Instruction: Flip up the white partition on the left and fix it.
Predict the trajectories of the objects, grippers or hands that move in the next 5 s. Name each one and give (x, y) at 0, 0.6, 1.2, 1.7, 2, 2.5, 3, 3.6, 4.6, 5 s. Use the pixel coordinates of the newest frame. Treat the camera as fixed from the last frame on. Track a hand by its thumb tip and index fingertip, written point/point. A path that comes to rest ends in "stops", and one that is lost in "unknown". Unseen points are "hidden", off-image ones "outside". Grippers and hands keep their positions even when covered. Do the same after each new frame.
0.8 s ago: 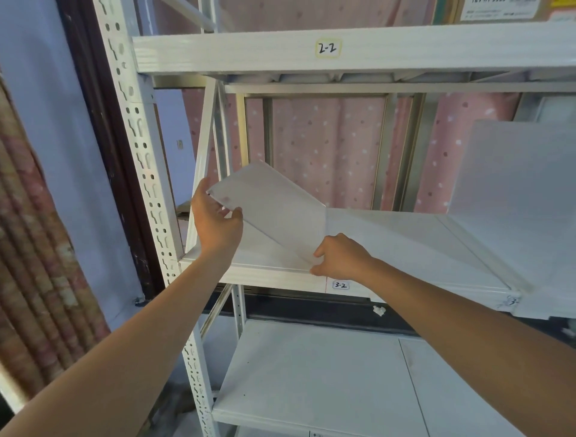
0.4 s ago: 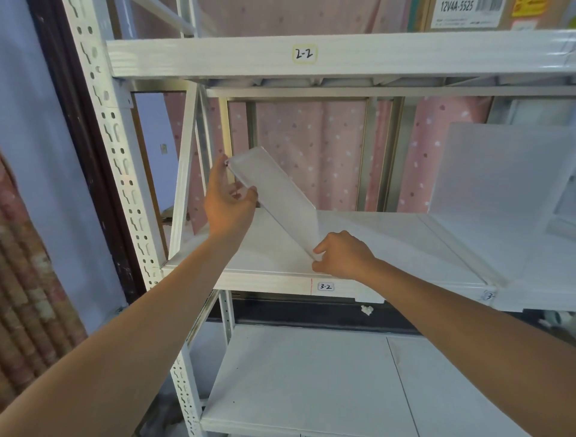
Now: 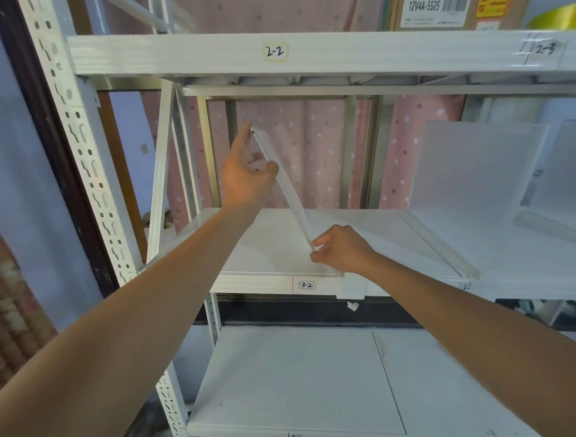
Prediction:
translucent white partition panel: (286, 187) (318, 181) (343, 185) (352, 188) (351, 189) (355, 187) (354, 193) (359, 196) (359, 195) (353, 193)
left hand: (273, 166)/(244, 125) (316, 155)/(295, 112) (351, 156)/(335, 111) (363, 154)/(355, 106) (360, 154)/(353, 108) (367, 158)/(359, 110) (365, 163)/(363, 115) (372, 173)/(371, 124) (374, 173)/(371, 125) (372, 180)/(349, 134)
right hand: (307, 255)/(312, 243) (335, 252)/(336, 242) (355, 259)/(354, 264) (352, 258)/(353, 267) (358, 258)/(367, 270) (359, 260)/(373, 275) (357, 260)/(366, 278) (355, 265)/(378, 276) (355, 262)/(368, 281) (359, 272)/(358, 265)

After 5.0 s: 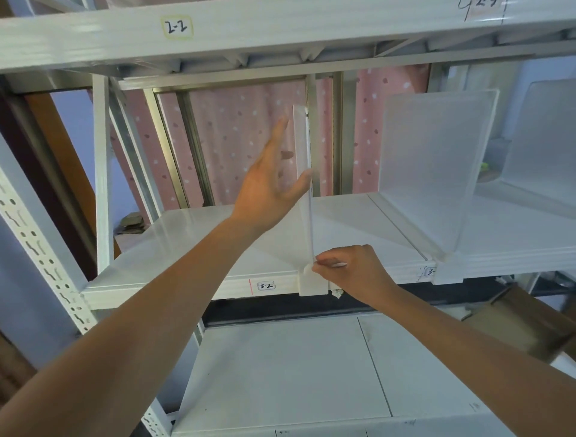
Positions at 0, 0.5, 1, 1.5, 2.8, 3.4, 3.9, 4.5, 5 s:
translucent white partition panel: (304, 182) (305, 183) (305, 181) (300, 182) (274, 185) (266, 185) (262, 186) (258, 186) (255, 187)
left hand: (312, 168)/(283, 118) (308, 269)/(298, 247) (305, 287)/(298, 264) (298, 290)/(293, 267) (267, 302)/(271, 269) (260, 302)/(263, 271) (255, 302)/(257, 271) (251, 302)/(253, 271) (250, 301)/(251, 271)
right hand: (316, 267)/(317, 260) (325, 281)/(330, 253) (325, 278)/(328, 261) (321, 281)/(324, 262) (294, 286)/(299, 264) (287, 286)/(292, 264) (282, 287)/(285, 265) (279, 290)/(282, 266) (279, 293)/(279, 266)

